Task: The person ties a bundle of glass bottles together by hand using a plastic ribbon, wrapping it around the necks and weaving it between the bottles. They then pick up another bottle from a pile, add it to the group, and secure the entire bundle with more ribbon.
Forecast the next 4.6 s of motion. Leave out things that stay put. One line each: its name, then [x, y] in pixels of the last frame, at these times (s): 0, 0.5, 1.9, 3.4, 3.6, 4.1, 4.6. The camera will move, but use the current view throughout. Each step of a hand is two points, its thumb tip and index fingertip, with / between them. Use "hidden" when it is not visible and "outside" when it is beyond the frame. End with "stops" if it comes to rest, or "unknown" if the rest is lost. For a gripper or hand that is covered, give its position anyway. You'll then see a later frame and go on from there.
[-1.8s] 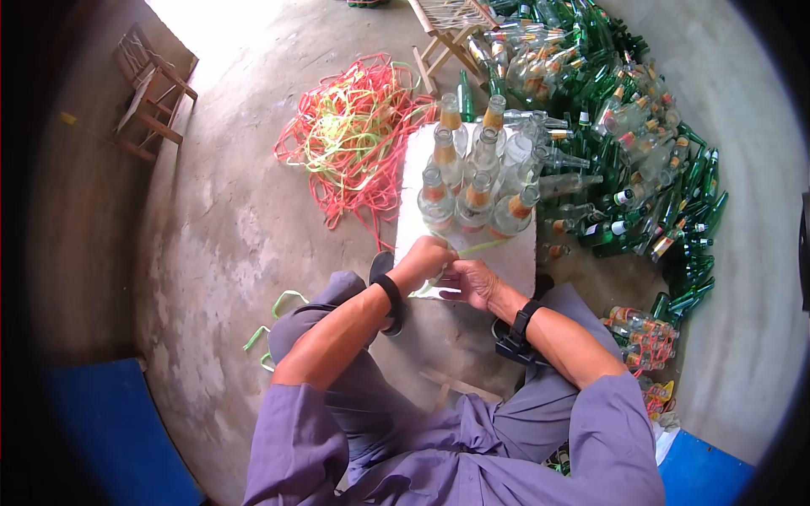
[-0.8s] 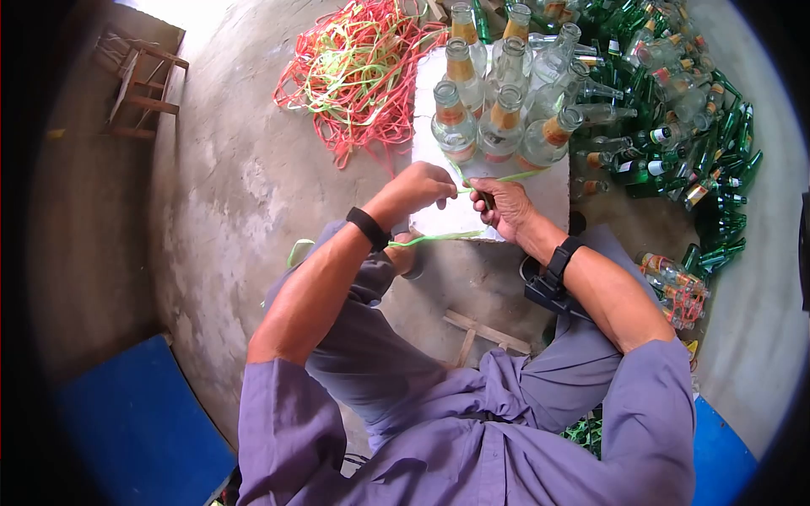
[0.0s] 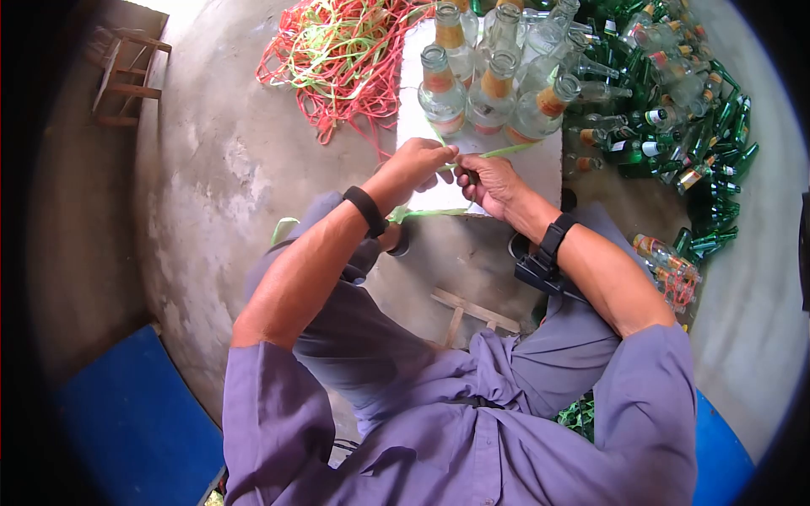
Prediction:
green plastic ribbon: [453, 162] [459, 169] [461, 173] [436, 157] [432, 153] [429, 154] [437, 153]
left hand: [456, 148]/[453, 170] [456, 161]/[448, 174] [455, 170]/[452, 183] [432, 157]/[428, 166] [421, 151]/[419, 155] [408, 146]/[408, 143] [430, 150]/[418, 153]
right hand: [457, 158]/[458, 163] [536, 183]/[528, 183] [655, 231]/[658, 247] [441, 154]/[439, 160] stops

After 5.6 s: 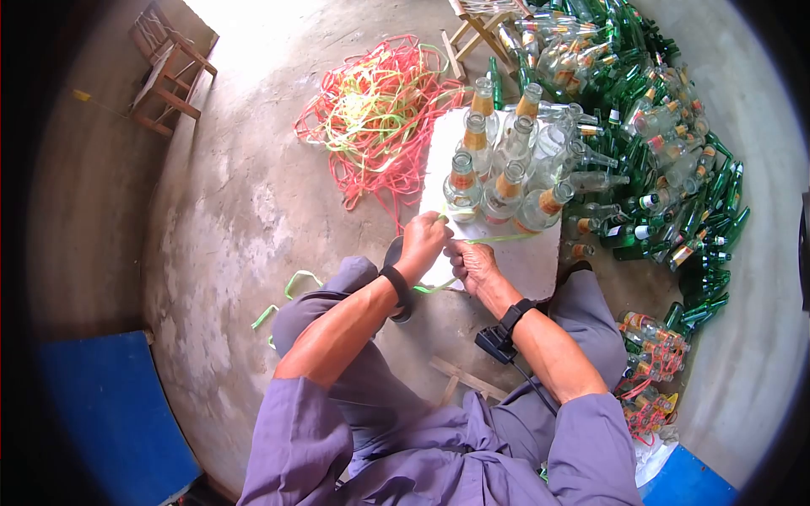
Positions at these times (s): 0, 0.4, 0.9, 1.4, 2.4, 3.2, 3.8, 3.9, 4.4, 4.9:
green plastic ribbon: [453, 238] [450, 227] [459, 225] [463, 226] [465, 227] [460, 226] [464, 228] [463, 227] [466, 233] [459, 241]
left hand: [442, 221]/[445, 226] [429, 201]/[431, 211] [433, 179]/[434, 188] [425, 194]/[430, 197] [443, 214]/[442, 212] [444, 223]/[442, 217] [439, 221]/[443, 223] [439, 221]/[444, 222] [443, 219]/[443, 224] [446, 223]/[450, 228]
right hand: [448, 242]/[449, 244] [453, 237]/[453, 243] [467, 236]/[470, 247] [473, 237]/[474, 247] [468, 238]/[465, 248] [468, 232]/[469, 238] [478, 236]/[478, 240] [479, 231]/[479, 238] [479, 242]/[475, 251] [461, 265]/[457, 272]

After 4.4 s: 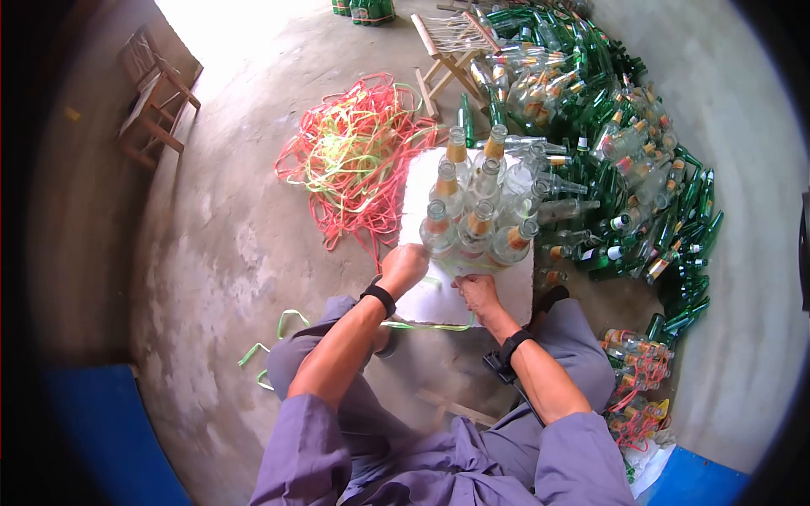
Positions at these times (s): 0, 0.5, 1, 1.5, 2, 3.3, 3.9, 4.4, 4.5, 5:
right hand: [456, 278]/[453, 286] [440, 300]/[437, 307] [441, 313]/[441, 317] [464, 218]/[486, 193] [468, 228]/[486, 214] [467, 248]/[478, 236] [464, 237]/[481, 210] [427, 222]/[443, 209] stops

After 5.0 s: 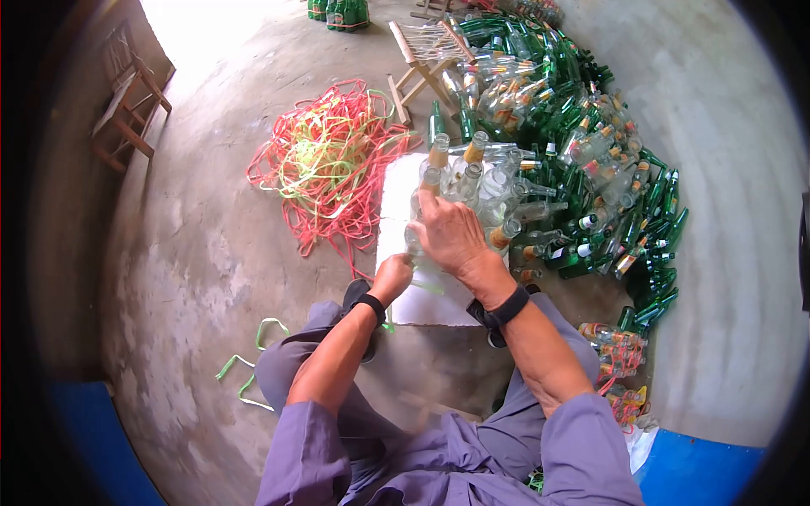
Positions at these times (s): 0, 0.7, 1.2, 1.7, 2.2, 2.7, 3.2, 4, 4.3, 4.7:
green plastic ribbon: [421, 283] [414, 272] [411, 273] [412, 275] [412, 275] [413, 274] [407, 267] [414, 269] stops
left hand: [408, 265]/[411, 266] [407, 267]/[408, 272] [410, 266]/[412, 271] [413, 267]/[413, 274] [412, 276]/[410, 274] [410, 277]/[410, 272] [405, 268]/[404, 269] [400, 250]/[398, 258] stops
right hand: [415, 225]/[427, 209] [413, 286]/[414, 281] [406, 302]/[401, 306] [410, 304]/[405, 307] [413, 300]/[405, 299] [412, 293]/[407, 290] [409, 268]/[408, 269] [429, 269]/[432, 268] stops

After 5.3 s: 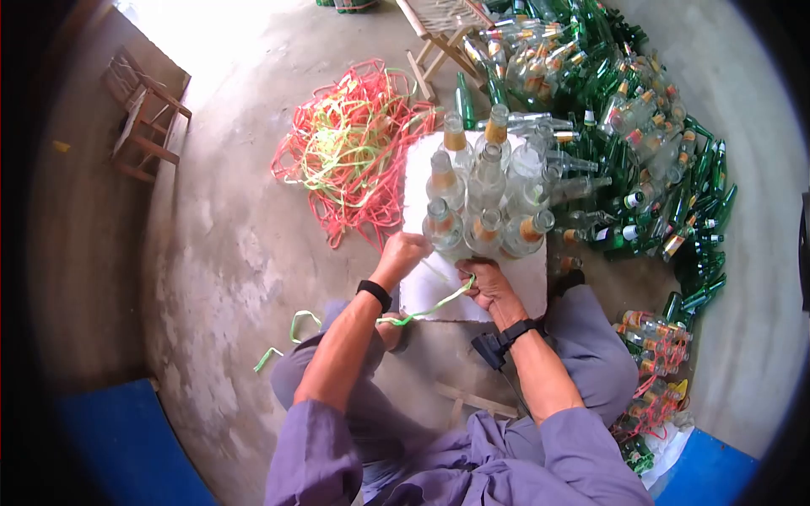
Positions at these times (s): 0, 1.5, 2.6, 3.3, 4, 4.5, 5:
left hand: [432, 252]/[426, 255] [440, 263]/[437, 271] [439, 276]/[438, 273] [439, 272]/[442, 272] [437, 269]/[437, 272] stops
right hand: [460, 269]/[463, 268] [432, 277]/[439, 284] [435, 282]/[439, 283] [445, 271]/[447, 279] [443, 268]/[442, 269] stops

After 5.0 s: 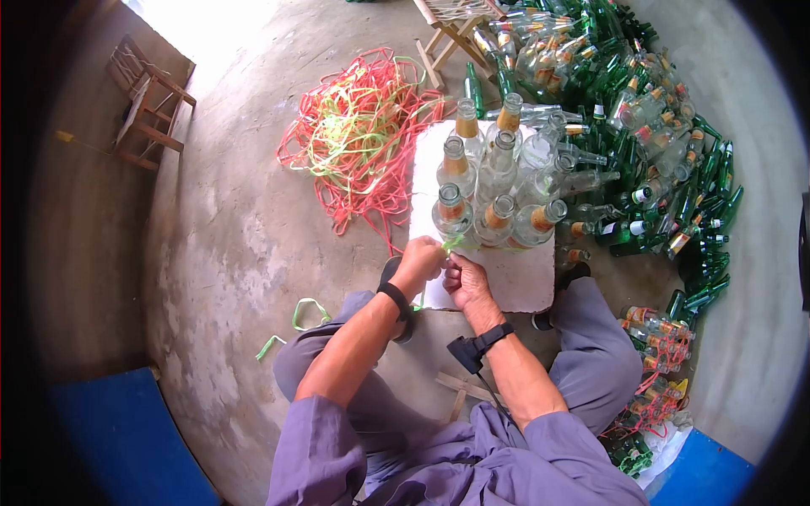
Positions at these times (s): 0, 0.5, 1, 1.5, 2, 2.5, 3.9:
green plastic ribbon: [451, 244] [445, 245] [445, 241] [444, 240] [441, 246] [445, 246] [419, 262]
left hand: [444, 253]/[442, 251] [444, 253]/[441, 261] [429, 236]/[427, 230] [426, 241]/[424, 236] [442, 273]/[436, 273] [446, 283]/[445, 281] [414, 314]/[429, 310]
right hand: [452, 253]/[453, 256] [450, 255]/[451, 255] [454, 247]/[459, 246] [453, 243]/[449, 251] [443, 241]/[440, 241] [447, 240]/[445, 241] [421, 224]/[424, 237]

